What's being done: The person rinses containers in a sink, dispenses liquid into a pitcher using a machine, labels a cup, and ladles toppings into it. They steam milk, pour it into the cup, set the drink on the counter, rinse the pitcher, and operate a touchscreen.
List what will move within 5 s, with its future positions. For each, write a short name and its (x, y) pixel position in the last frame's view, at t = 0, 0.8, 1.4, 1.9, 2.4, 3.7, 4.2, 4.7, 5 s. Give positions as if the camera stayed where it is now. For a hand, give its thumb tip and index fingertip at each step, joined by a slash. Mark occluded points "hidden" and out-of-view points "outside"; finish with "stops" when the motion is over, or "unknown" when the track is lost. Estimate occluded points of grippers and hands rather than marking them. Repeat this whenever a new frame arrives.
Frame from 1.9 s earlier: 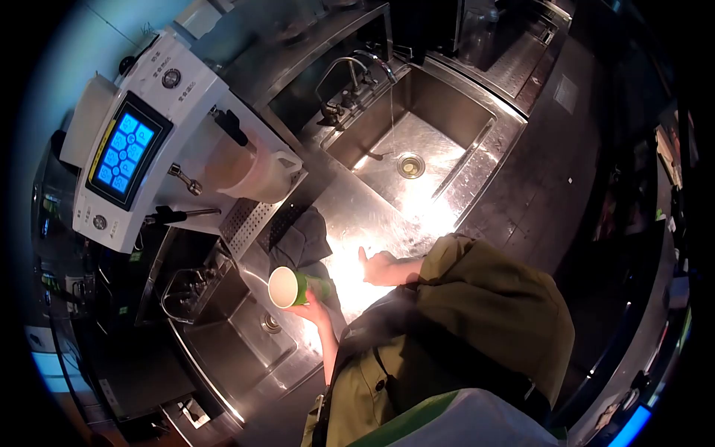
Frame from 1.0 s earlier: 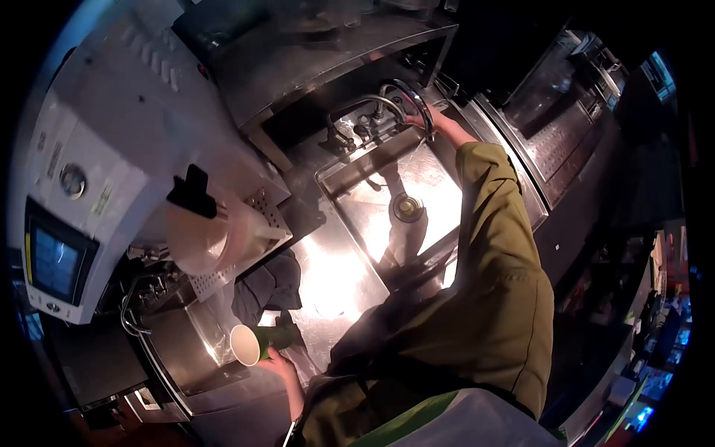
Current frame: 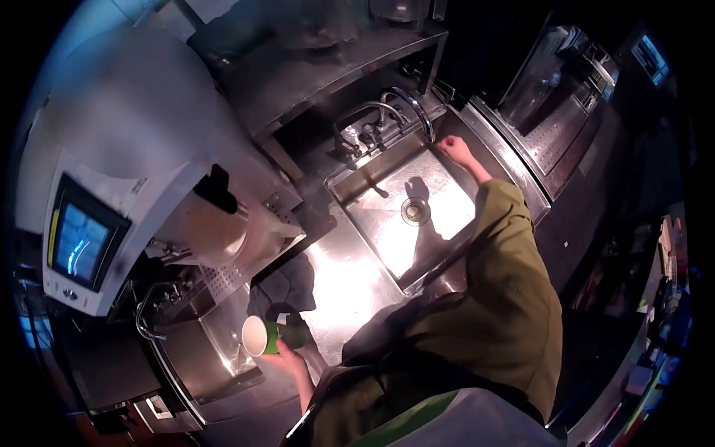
green paper cup: (260, 336) (312, 336) (304, 329) (333, 329) (340, 331) (336, 337) (332, 348) stops
left hand: (277, 340)/(254, 343) (335, 341)/(313, 329) (328, 338)/(307, 325) (347, 340)/(327, 327) (346, 339)/(327, 325) (352, 346)/(334, 330) unknown
right hand: (438, 143)/(441, 144) (327, 345)/(315, 324) (316, 337)/(312, 316) (335, 338)/(332, 319) (341, 335)/(339, 323) (336, 347)/(331, 333) (330, 352)/(326, 338) stops

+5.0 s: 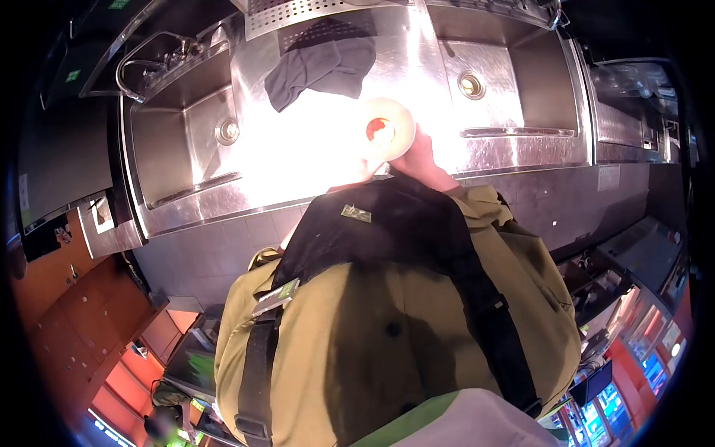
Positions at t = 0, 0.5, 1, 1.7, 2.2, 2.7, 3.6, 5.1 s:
green paper cup: (385, 131) (383, 129) (382, 128) (381, 128) (385, 132) (390, 138) (396, 145) (382, 134)
right hand: (374, 144)/(383, 119) (373, 146)/(384, 122) (373, 146)/(385, 126) (374, 147)/(385, 122) (378, 140)/(384, 117) (377, 142)/(381, 117) (392, 139)/(385, 119) (374, 141)/(379, 123)

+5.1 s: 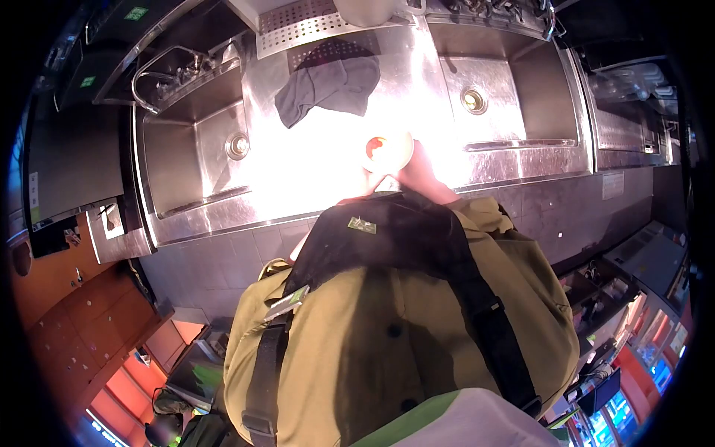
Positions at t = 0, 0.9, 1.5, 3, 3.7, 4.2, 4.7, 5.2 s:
green paper cup: (387, 150) (382, 140) stops
translucent plastic pitcher: (366, 11) (366, 11) (366, 11) (366, 11) outside stops
right hand: (378, 156)/(383, 140) (384, 162)/(388, 144) (383, 164)/(389, 139) (394, 152)/(396, 113) outside outside outside outside

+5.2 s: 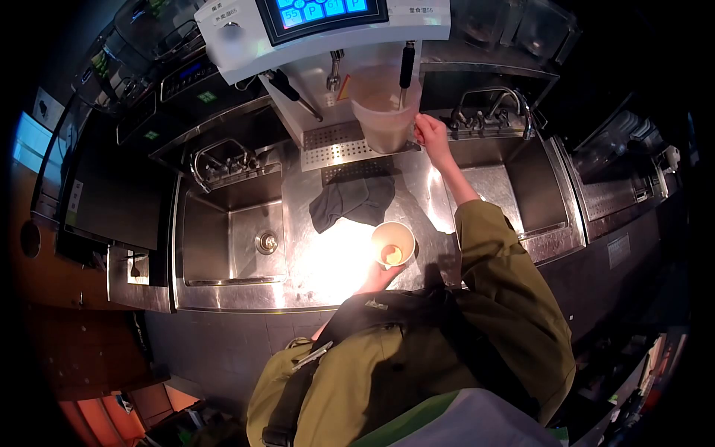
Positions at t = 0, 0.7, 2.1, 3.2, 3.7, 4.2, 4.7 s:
green paper cup: (392, 245) (392, 245) (392, 246) (374, 175) (419, 173) (428, 170) (427, 169)
translucent plastic pitcher: (385, 110) (386, 110) (387, 110) (443, 153) (476, 172) (466, 161) (463, 153)
left hand: (407, 267)/(397, 244) (406, 267)/(396, 245) (407, 267)/(397, 245) (388, 198)/(355, 170) (426, 193)/(405, 165) stops
right hand: (418, 114)/(418, 131) (417, 116)/(417, 133) (417, 118)/(419, 135) (473, 175)/(472, 187) (507, 190)/(503, 199) (504, 167)/(510, 180) (499, 149)/(509, 163)

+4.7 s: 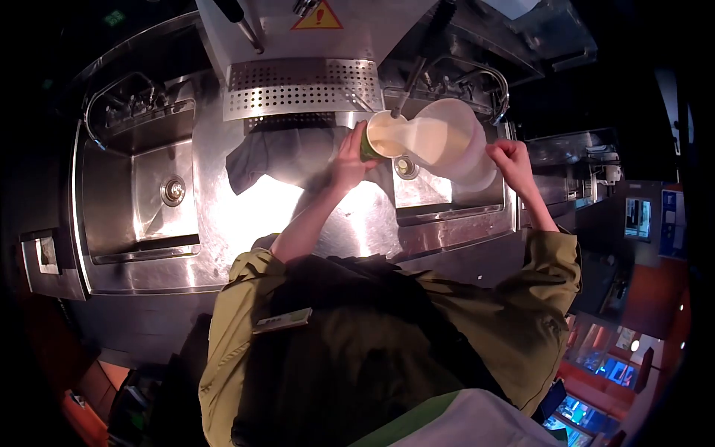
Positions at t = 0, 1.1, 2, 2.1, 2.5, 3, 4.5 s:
green paper cup: (384, 135) (385, 136) (383, 135) (381, 137) (365, 161) (271, 303) outside
translucent plastic pitcher: (450, 142) (445, 129) (447, 137) (447, 144) (448, 169) (374, 164) hidden
left hand: (380, 162)/(362, 122) (377, 161)/(361, 122) (380, 162)/(364, 122) (384, 162)/(366, 123) (372, 186)/(346, 153) (307, 302)/(260, 312) outside
right hand: (488, 147)/(492, 163) (474, 126)/(490, 134) (479, 141)/(488, 150) (485, 154)/(488, 166) (468, 189)/(467, 203) (407, 180)/(398, 181) (322, 423)/(315, 421)

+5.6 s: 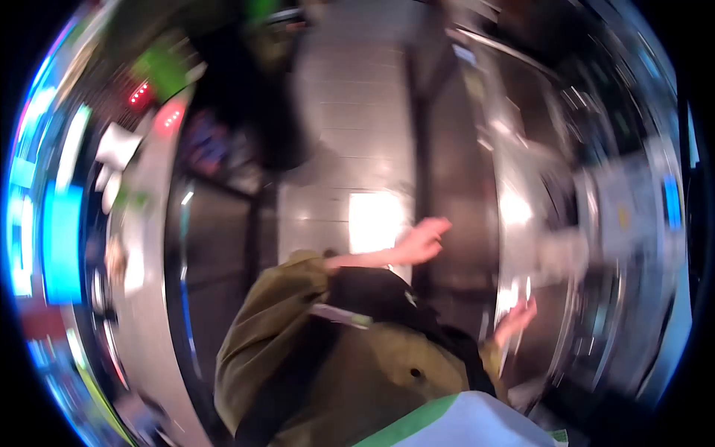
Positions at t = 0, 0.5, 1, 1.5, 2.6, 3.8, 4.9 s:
translucent plastic pitcher: (561, 255) (576, 266) (580, 323) (549, 345) (550, 346) (543, 345) (530, 327)
left hand: (436, 244)/(445, 226) (571, 262)/(552, 253) (568, 317)/(566, 312) (547, 337)/(545, 326) (550, 336)/(547, 328) (543, 336)/(539, 332) (528, 318)/(527, 310)
right hand: (523, 303)/(531, 299) (521, 374)/(524, 375) (570, 356)/(573, 359) (573, 344)/(578, 345) stops

